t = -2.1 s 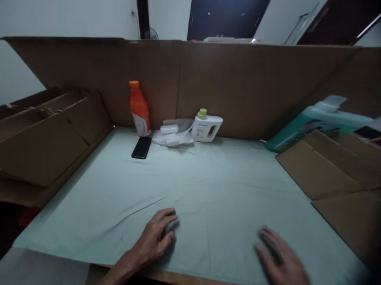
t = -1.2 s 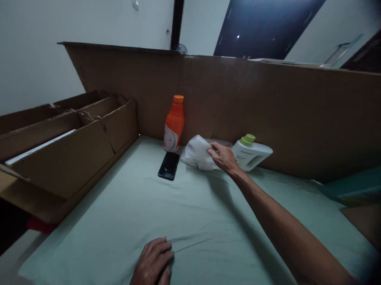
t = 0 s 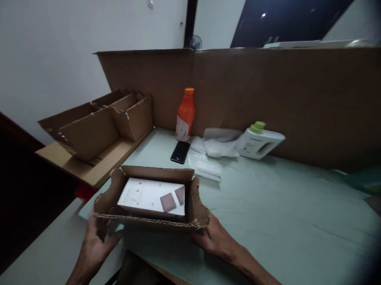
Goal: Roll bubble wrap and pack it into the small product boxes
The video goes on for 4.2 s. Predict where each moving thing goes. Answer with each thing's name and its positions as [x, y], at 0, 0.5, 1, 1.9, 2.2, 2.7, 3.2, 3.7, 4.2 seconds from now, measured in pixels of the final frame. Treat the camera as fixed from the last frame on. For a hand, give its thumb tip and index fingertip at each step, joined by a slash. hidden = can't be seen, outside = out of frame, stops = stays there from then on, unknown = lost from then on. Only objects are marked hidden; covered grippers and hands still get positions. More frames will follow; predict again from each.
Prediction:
cardboard box with white product carton: [152, 202] [227, 209] [223, 209] [222, 181] [230, 168] stops
short bubble wrap strip: [207, 169] [210, 166] [213, 162] outside outside [366, 277] [209, 231] [178, 179] [183, 160]
long bubble wrap strip: [202, 163] [203, 162] [203, 161] [318, 219] [318, 219] [318, 219] [312, 224] [305, 248] [272, 259]
left hand: [121, 223]/[100, 199] [186, 220]/[184, 198] [185, 218]/[183, 206] [194, 194]/[190, 188] [200, 192]/[193, 176] [198, 245]/[192, 222] [185, 216]/[176, 196] [166, 162]/[169, 157] [196, 182]/[197, 163]
right hand: [188, 234]/[185, 196] [266, 241]/[259, 232] [222, 167]/[221, 163] [240, 210]/[239, 200] [274, 214]/[281, 202] [315, 280]/[296, 258] [278, 221]/[278, 207] [287, 251]/[278, 245] [235, 256]/[228, 254]

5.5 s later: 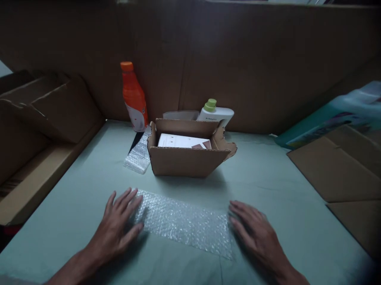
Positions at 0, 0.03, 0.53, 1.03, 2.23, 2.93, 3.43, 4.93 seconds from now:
short bubble wrap strip: [139, 154] [139, 154] [139, 154] [139, 154] [139, 154] [139, 154] [139, 154] [184, 230]
long bubble wrap strip: [183, 222] [183, 222] [183, 222] [183, 222] [168, 216] [181, 217] [181, 217] [174, 218]
left hand: [139, 220]/[144, 195] [142, 210]/[144, 185] [158, 175]/[154, 158] [165, 171]/[152, 144] [153, 211]/[158, 193] [161, 173]/[155, 150] [127, 162]/[124, 157] [159, 210]/[164, 195]
right hand: [233, 218]/[226, 206] [231, 210]/[226, 197] [207, 165]/[208, 157] unknown

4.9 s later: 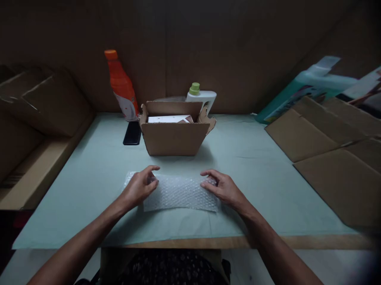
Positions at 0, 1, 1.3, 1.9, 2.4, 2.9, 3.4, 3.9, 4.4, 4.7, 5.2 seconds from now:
short bubble wrap strip: [180, 194] [181, 223] [187, 229] [181, 237] [180, 215] [180, 215] [179, 205] [183, 205] [176, 210] [179, 217] [185, 215]
long bubble wrap strip: [171, 191] [167, 212] [185, 209] [182, 211] [181, 198] [181, 197] [180, 190] [184, 193] [179, 203] [180, 216] [185, 214]
left hand: [157, 180]/[160, 169] [151, 186]/[156, 189] [186, 178]/[194, 177] [168, 278]/[183, 264] [169, 238]/[168, 219] [175, 253]/[178, 233] [171, 219]/[171, 205] [171, 202]/[169, 190] [176, 222]/[169, 196] [180, 232]/[173, 198] [176, 236]/[187, 209]
right hand: [202, 182]/[200, 176] [208, 234]/[202, 207] [203, 272]/[195, 238] outside/[192, 273] [192, 229]/[193, 209] [192, 240]/[183, 234] [190, 225]/[184, 217] [192, 218]/[188, 206] [186, 218]/[182, 210] [188, 231]/[188, 192] [191, 224]/[181, 205]

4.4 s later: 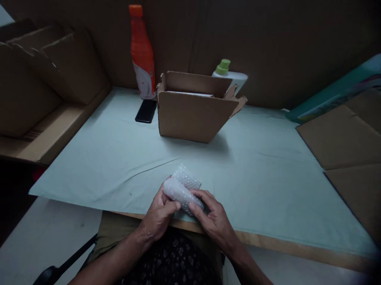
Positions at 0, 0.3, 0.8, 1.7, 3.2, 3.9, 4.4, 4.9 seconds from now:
cardboard box with white product carton: [195, 108] [195, 108] [195, 108] hidden [201, 102] [189, 128] [205, 130] outside
short bubble wrap strip: [182, 193] [183, 200] [190, 199] [233, 94] [207, 138] [207, 138] [207, 138] hidden
long bubble wrap strip: [184, 188] [183, 200] [190, 199] [233, 94] [207, 138] [207, 138] [207, 138] hidden
left hand: [182, 202]/[176, 178] [183, 213]/[180, 180] [179, 216]/[194, 193] unknown
right hand: [192, 201]/[188, 193] [193, 213]/[199, 175] [197, 207]/[189, 187] [229, 84]/[234, 78] [223, 132]/[232, 117] [200, 168]/[208, 148] [208, 165]/[238, 124] [337, 153]/outside

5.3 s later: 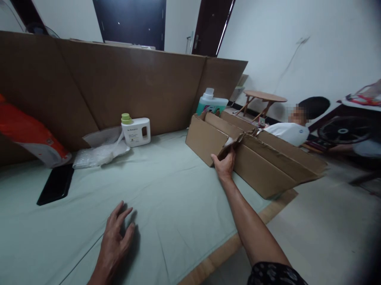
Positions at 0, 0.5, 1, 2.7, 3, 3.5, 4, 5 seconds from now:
cardboard box with white product carton: [213, 141] [207, 135] stops
cardboard box with purple-edged white packs: outside outside outside [80, 203] [97, 183] [92, 184] [83, 189] [85, 172]
long bubble wrap strip: [108, 146] [108, 146] [108, 146] [108, 146] [108, 146] [132, 139] [178, 178] [168, 191]
left hand: [132, 221]/[132, 209] [135, 227]/[139, 211] outside [42, 262]/[27, 235] [67, 223]/[57, 209] [64, 224]/[57, 212] [61, 229]/[56, 214] [89, 253]/[102, 231]
right hand: [211, 153]/[229, 144] [183, 181]/[184, 173] [86, 230]/[75, 227] [121, 208]/[122, 193] [133, 157]/[130, 156] [151, 144]/[152, 146] [187, 175]/[186, 167] [163, 189]/[156, 187]

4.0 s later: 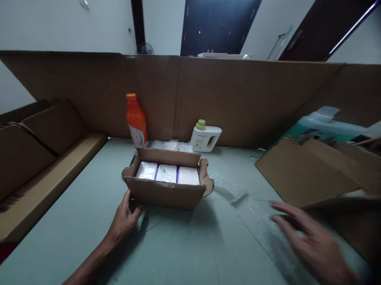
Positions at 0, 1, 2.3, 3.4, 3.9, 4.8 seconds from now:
cardboard box with purple-edged white packs: [167, 182] [172, 168] stops
long bubble wrap strip: [253, 214] [237, 221] [180, 249] [148, 247] [153, 250] [176, 145]
left hand: [142, 203]/[140, 189] [166, 240]/[164, 222] [137, 256]/[142, 244] [123, 242]/[116, 218] [123, 247]/[121, 251] [138, 175]/[147, 161]
right hand: [272, 218]/[268, 206] [231, 216]/[221, 209] [229, 251]/[232, 246] [169, 253]/[166, 242] [175, 243]/[179, 240] [202, 170]/[196, 153]

